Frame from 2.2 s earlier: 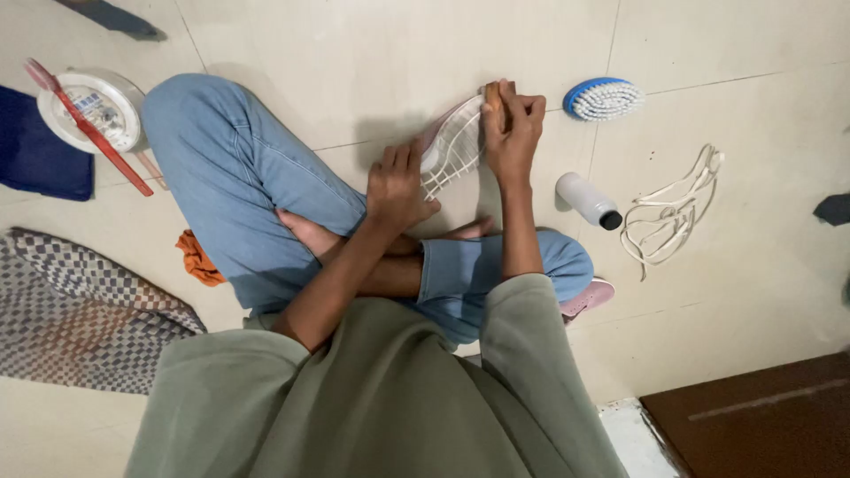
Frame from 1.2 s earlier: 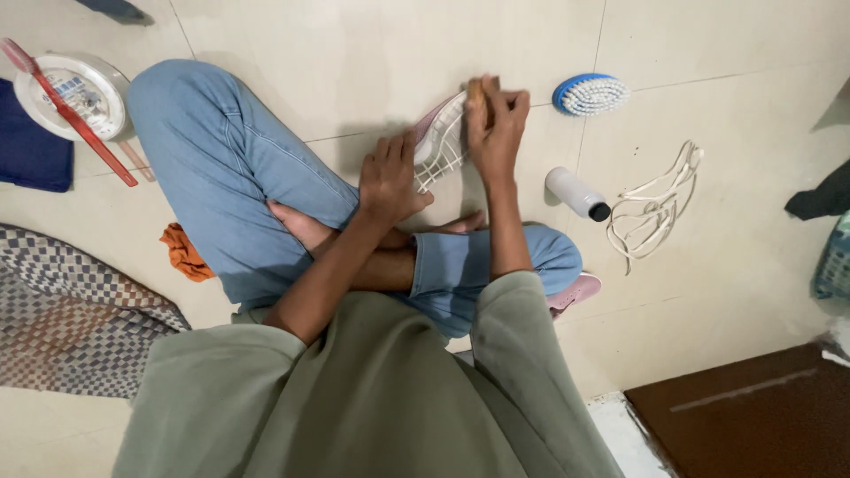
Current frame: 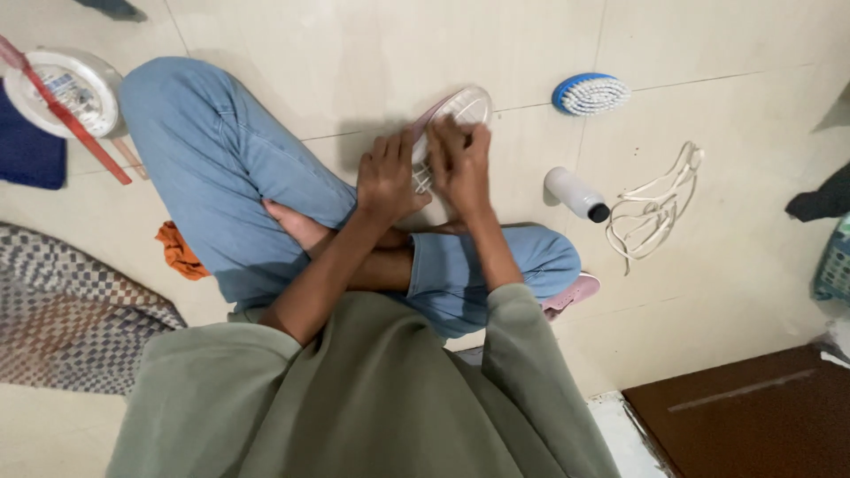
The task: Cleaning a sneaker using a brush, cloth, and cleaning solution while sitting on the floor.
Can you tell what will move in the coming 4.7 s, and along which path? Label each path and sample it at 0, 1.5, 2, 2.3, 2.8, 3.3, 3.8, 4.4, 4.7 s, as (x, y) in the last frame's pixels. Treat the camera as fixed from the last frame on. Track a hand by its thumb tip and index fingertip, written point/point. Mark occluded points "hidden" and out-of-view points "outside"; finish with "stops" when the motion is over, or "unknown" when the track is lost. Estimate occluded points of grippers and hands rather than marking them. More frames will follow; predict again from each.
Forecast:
pink sneaker with white sole: (433, 134) (407, 175) (407, 175) (407, 175) (407, 175) (415, 177) (420, 131) (390, 99) (377, 103)
small wooden shoe brush: (438, 142) (496, 169) stops
orange cloth: (179, 252) (179, 252) (158, 273) (327, 301) (391, 359) (452, 308) (471, 240) (460, 130) (489, 116)
left hand: (419, 185)/(410, 130) (297, 231)/(255, 202) (172, 266)/(173, 276) (326, 342)/(312, 309) outside/(410, 468) (388, 265)/(376, 236) (400, 209)/(369, 160) (383, 178)/(347, 143) (376, 188)/(337, 149)
right hand: (431, 142)/(437, 125) (476, 208)/(503, 201) (398, 257)/(409, 245) (337, 305)/(353, 262) (375, 293)/(398, 260) (435, 270)/(458, 246) (460, 219)/(479, 209) (447, 154)/(481, 147) (485, 139)/(518, 120)

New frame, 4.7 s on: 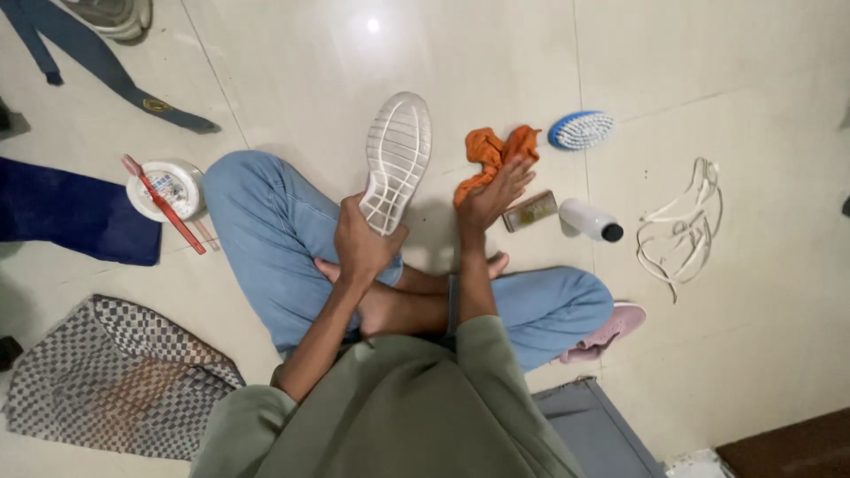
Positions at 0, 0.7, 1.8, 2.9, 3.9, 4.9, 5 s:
pink sneaker with white sole: (396, 162) (288, 126) (430, 187) (432, 175) (438, 165) (434, 169) (431, 168)
orange cloth: (494, 159) (362, 90) (465, 171) (462, 184) (442, 180) (439, 176) (438, 169)
left hand: (399, 229)/(364, 200) (332, 208)/(278, 181) (416, 230)/(401, 194) (421, 222)/(403, 192) (421, 222)/(405, 192) (412, 213)/(406, 189) (416, 216)/(406, 189)
right hand: (494, 179)/(520, 158) (357, 127)/(361, 87) (455, 194)/(477, 168) (460, 188)/(477, 176) (433, 202)/(435, 173) (425, 199)/(441, 159) (432, 185)/(450, 146)

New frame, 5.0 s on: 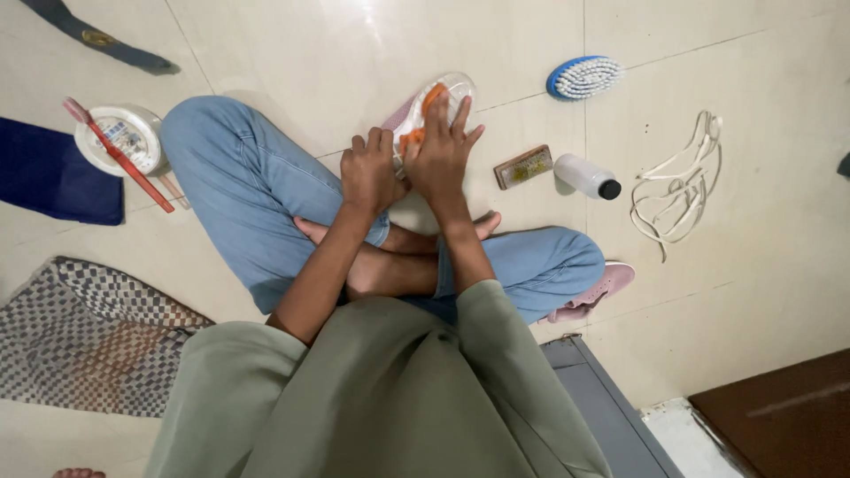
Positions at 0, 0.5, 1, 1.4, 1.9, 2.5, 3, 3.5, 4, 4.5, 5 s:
pink sneaker with white sole: (417, 119) (415, 120) (408, 117) (417, 130) (424, 132) (425, 132) (436, 137) (557, 313) (580, 370) (556, 417) (532, 410)
orange cloth: (424, 119) (420, 119) (425, 105) (430, 119) (443, 150) (448, 137) (454, 156) (540, 333) (591, 403) (596, 469) (591, 410)
left hand: (400, 172)/(388, 143) (414, 162)/(387, 141) (407, 164)/(387, 144) (401, 177)/(391, 145) (407, 177)/(388, 145) (410, 179)/(390, 143) (406, 193)/(397, 151) (509, 328)/(536, 298) (540, 384)/(564, 352) (521, 433)/(550, 398) (495, 429)/(515, 393)
right hand: (417, 138)/(437, 94) (424, 142)/(428, 94) (416, 132)/(430, 80) (423, 140)/(447, 96) (458, 152)/(452, 133) (453, 141)/(461, 112) (445, 170)/(482, 140) (545, 341)/(591, 325) (596, 409)/(638, 392) (631, 445)/(621, 435) (623, 425)/(622, 406)

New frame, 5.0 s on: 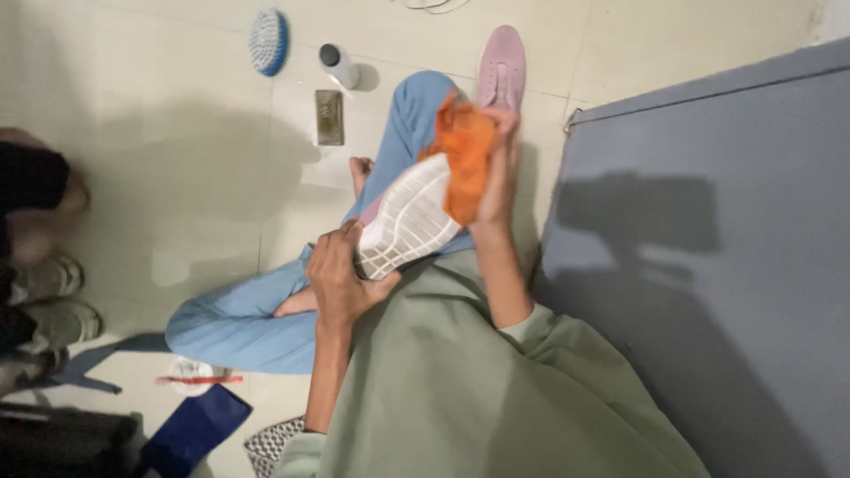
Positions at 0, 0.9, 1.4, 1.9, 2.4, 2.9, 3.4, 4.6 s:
pink sneaker with white sole: (409, 216) (432, 214) (501, 195) (420, 188) (294, 218) (258, 330) (196, 302) (241, 356)
orange cloth: (464, 153) (502, 140) (571, 132) (502, 138) (319, 245) (267, 302) (180, 400) (210, 342)
left hand: (402, 262)/(357, 225) (413, 268)/(378, 219) (468, 243)/(450, 190) (399, 252)/(368, 202) (326, 295)/(268, 279) (306, 365)/(237, 370) (264, 362)/(207, 380) (289, 367)/(226, 395)
right hand: (503, 122)/(481, 113) (506, 132)/(497, 119) (597, 119)/(594, 102) (498, 146)/(522, 118) (308, 283)/(287, 280) (300, 322)/(277, 260) (226, 402)/(187, 418) (234, 329)/(192, 350)

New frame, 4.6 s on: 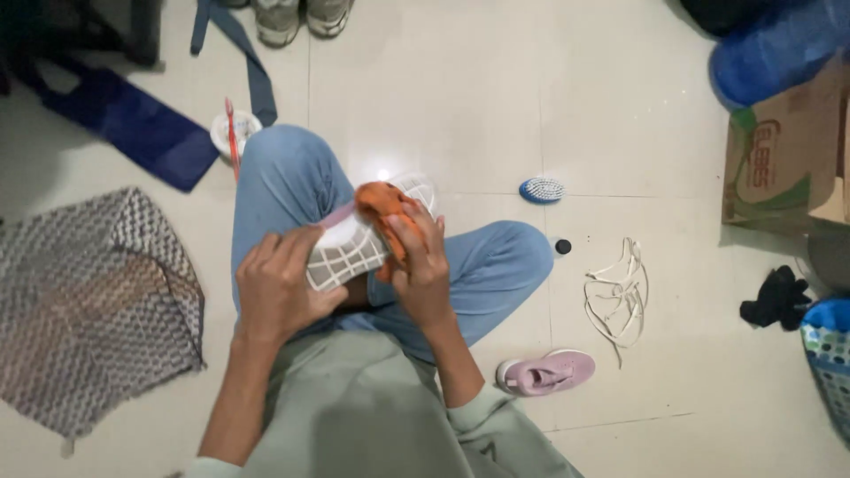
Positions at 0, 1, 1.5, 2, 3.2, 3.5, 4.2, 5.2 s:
pink sneaker with white sole: (361, 236) (397, 171) (400, 161) stops
orange cloth: (392, 219) (444, 193) (439, 152) (433, 155) (428, 142) (433, 133) (409, 154) (425, 144)
left hand: (352, 280)/(320, 228) (377, 187)/(383, 153) (383, 183)/(383, 147) stops
right hand: (397, 233)/(393, 210) (436, 194)/(458, 181) (434, 155)/(449, 142) (421, 153)/(435, 132) (412, 133)/(419, 119) (423, 121)/(429, 112) (405, 160)/(407, 147) (430, 152)/(427, 136)

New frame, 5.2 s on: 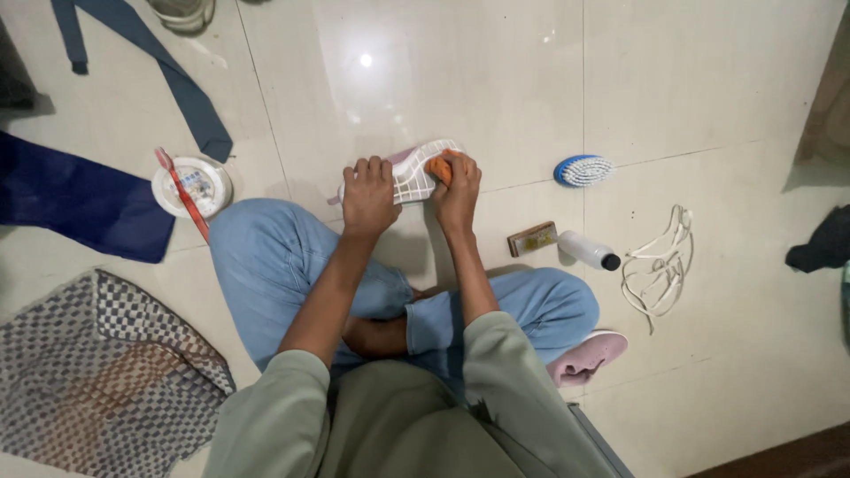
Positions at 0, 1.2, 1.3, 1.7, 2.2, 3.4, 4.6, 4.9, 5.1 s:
orange cloth: (438, 169) (425, 187) (420, 172) (412, 149) (447, 169) (419, 148) (441, 153) (464, 144) (460, 167)
right hand: (445, 177)/(440, 160) (422, 186)/(421, 181) (420, 175)/(418, 171) (411, 155)/(413, 152) (442, 168)/(447, 161) (425, 153)/(423, 143) (445, 154)/(448, 143) (461, 146)/(466, 139) (457, 170)/(459, 165)

